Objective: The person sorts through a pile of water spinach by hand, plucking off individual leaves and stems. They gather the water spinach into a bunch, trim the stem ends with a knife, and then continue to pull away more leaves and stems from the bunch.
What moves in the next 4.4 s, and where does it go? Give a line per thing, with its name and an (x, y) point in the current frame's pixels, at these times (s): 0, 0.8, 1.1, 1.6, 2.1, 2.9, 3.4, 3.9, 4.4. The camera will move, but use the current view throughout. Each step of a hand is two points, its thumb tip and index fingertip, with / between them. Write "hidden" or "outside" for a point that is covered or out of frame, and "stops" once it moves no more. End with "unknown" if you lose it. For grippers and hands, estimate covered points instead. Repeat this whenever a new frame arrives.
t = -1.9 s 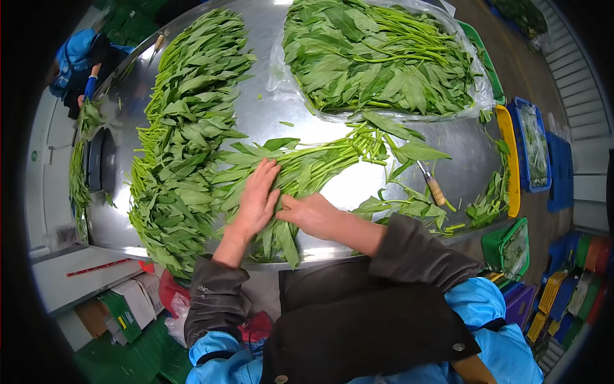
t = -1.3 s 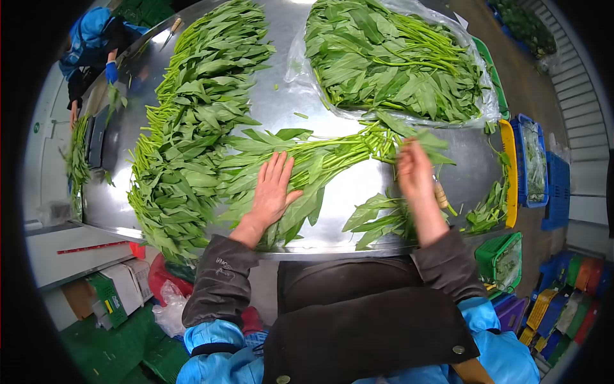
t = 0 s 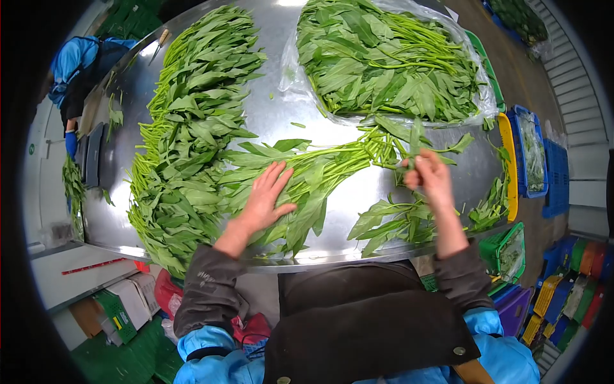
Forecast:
bunch of water spinach: (299, 178) (304, 174) (300, 173) (301, 172) (307, 183) (309, 202) (319, 208) (331, 211) (333, 214)
left hand: (292, 203)/(290, 168) (300, 231)/(283, 184) (286, 209)/(268, 169) (281, 207)/(290, 165) (279, 218)/(298, 179) (269, 224)/(289, 198) (274, 226)/(299, 203) (291, 227)/(319, 209) (301, 230)/(327, 212)
right hand: (416, 159)/(414, 151) (296, 195)/(289, 195) (325, 230)/(318, 233) (390, 232)/(382, 228) (372, 179)/(372, 168) (417, 152)/(409, 144) (406, 181)/(398, 191) (412, 173)/(406, 159) (421, 184)/(411, 179)

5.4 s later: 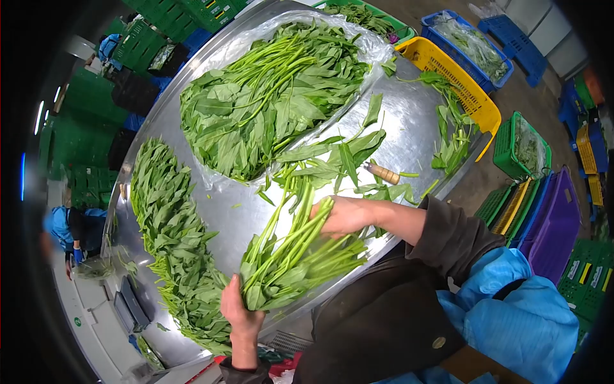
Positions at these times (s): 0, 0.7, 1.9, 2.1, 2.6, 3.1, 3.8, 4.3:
bunch of water spinach: (288, 261) (257, 273) (284, 259) (285, 257) (294, 267) (302, 254) (306, 253) (309, 256)
left hand: (254, 294)/(235, 275) (241, 306)/(209, 292) (266, 296)/(238, 281) (261, 292)/(236, 276) (266, 295)/(247, 277) (273, 289)/(253, 273) (272, 287)/(261, 271) (266, 287)/(266, 269)
right hand: (309, 232)/(308, 233) (285, 239)/(291, 237) (302, 222)/(291, 204) (297, 231)/(285, 214) (315, 243)/(311, 233) (350, 160)/(343, 134) (328, 169)/(328, 174) (299, 199)/(302, 205)

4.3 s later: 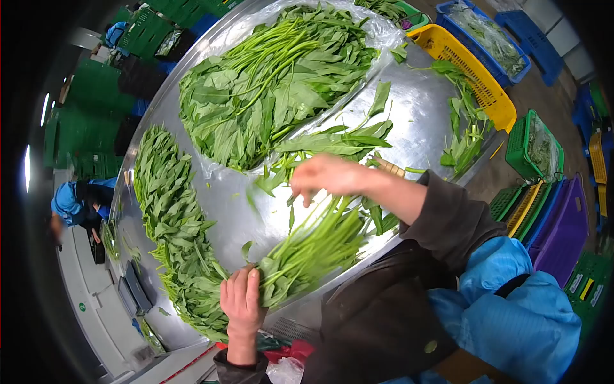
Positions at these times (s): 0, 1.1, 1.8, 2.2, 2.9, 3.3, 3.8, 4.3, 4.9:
bunch of water spinach: (299, 256) (275, 253) (254, 245) (260, 248) (267, 246) (266, 251) (274, 254) (267, 248) (259, 248)
left hand: (255, 285)/(253, 269) (268, 292)/(223, 268) (257, 284)/(212, 267) (262, 286)/(217, 264) (266, 284)/(221, 262) (263, 286)/(221, 267) (263, 288)/(224, 270) (263, 291)/(219, 263) (257, 283)/(210, 265)
right hand: (290, 196)/(294, 201) (346, 186)/(339, 176) (292, 240)/(301, 205) (291, 212)/(290, 225) (287, 222)/(299, 229) (340, 158)/(351, 160) (315, 169)/(322, 165) (296, 225)/(286, 214) (286, 217)/(294, 227)

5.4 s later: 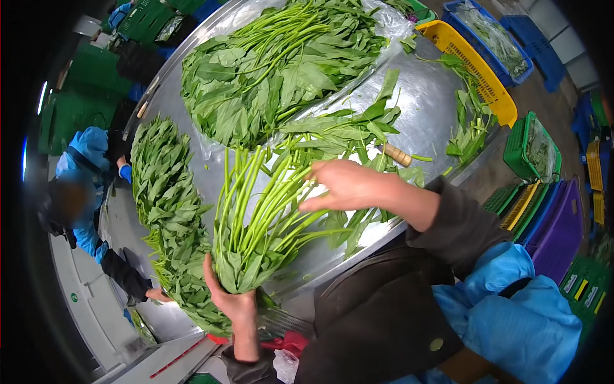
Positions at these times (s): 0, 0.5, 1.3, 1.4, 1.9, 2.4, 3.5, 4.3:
bunch of water spinach: (257, 235) (241, 262) (272, 272) (269, 269) (253, 263) (271, 262) stops
left hand: (255, 272)/(206, 256) (246, 297)/(251, 278) (272, 301)/(272, 269) (267, 301)/(273, 270) (246, 294)/(274, 281) (263, 298)/(284, 278) (260, 299)/(286, 287) (267, 301)/(287, 288)
right hand: (308, 200)/(306, 176) (311, 229)/(308, 223) (246, 244)/(244, 243) (240, 231)/(242, 231) (262, 205)/(255, 196) (236, 194)/(246, 195) (306, 112)/(310, 88) (258, 212)/(263, 201)

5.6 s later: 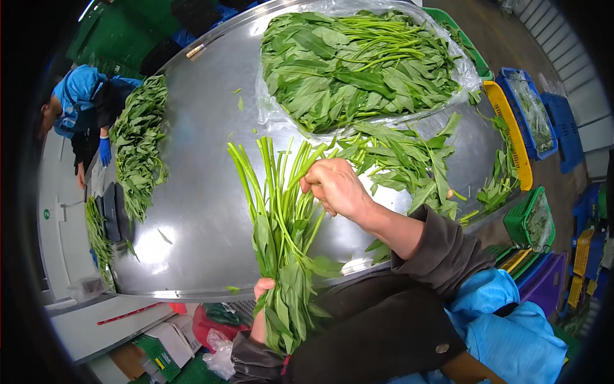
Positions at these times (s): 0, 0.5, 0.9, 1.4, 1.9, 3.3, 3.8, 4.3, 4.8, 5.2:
bunch of water spinach: (283, 245) (251, 250) (240, 241) (220, 239) (220, 246) (219, 214) stops
left hand: (268, 282)/(294, 256) (224, 278)/(253, 264) (213, 269)/(241, 258) (192, 265)/(217, 259) (189, 273)/(215, 269) (197, 246)/(195, 208) (164, 252)/(170, 248) (222, 223)/(209, 208) (231, 220)/(210, 203) (231, 218)/(205, 198)
right hand: (312, 174)/(308, 190) (254, 194)/(256, 190) (227, 215)/(235, 215) (287, 162)/(283, 145) (216, 230)/(223, 225) (291, 214)/(290, 202) (263, 201)/(263, 195) (229, 192)/(232, 190) (225, 191)/(225, 188) (226, 190)/(227, 187)

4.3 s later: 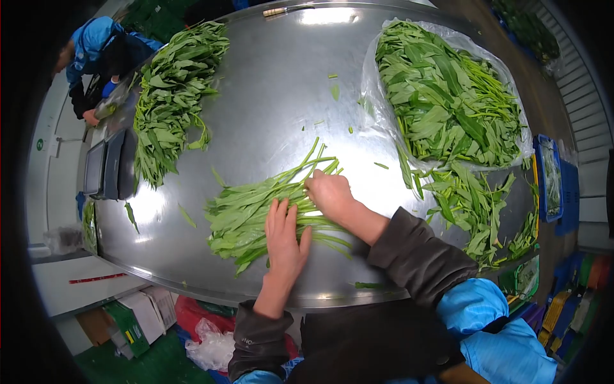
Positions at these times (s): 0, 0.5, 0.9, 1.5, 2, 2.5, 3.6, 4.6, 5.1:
left hand: (307, 230)/(295, 209) (309, 226)/(289, 200) (309, 223)/(284, 192) (324, 276)/(310, 251) (317, 246)/(319, 236) (313, 264)/(306, 251) (311, 264)/(296, 244) (298, 243)/(302, 236) (301, 247)/(304, 240)
right hand: (310, 191)/(314, 189) (310, 190)/(309, 185) (307, 188)/(308, 184) (414, 171)/(413, 166) (306, 201)/(313, 192) (296, 227)/(294, 222) (313, 233)/(311, 229) (325, 239)/(321, 233) (327, 233)/(325, 233)

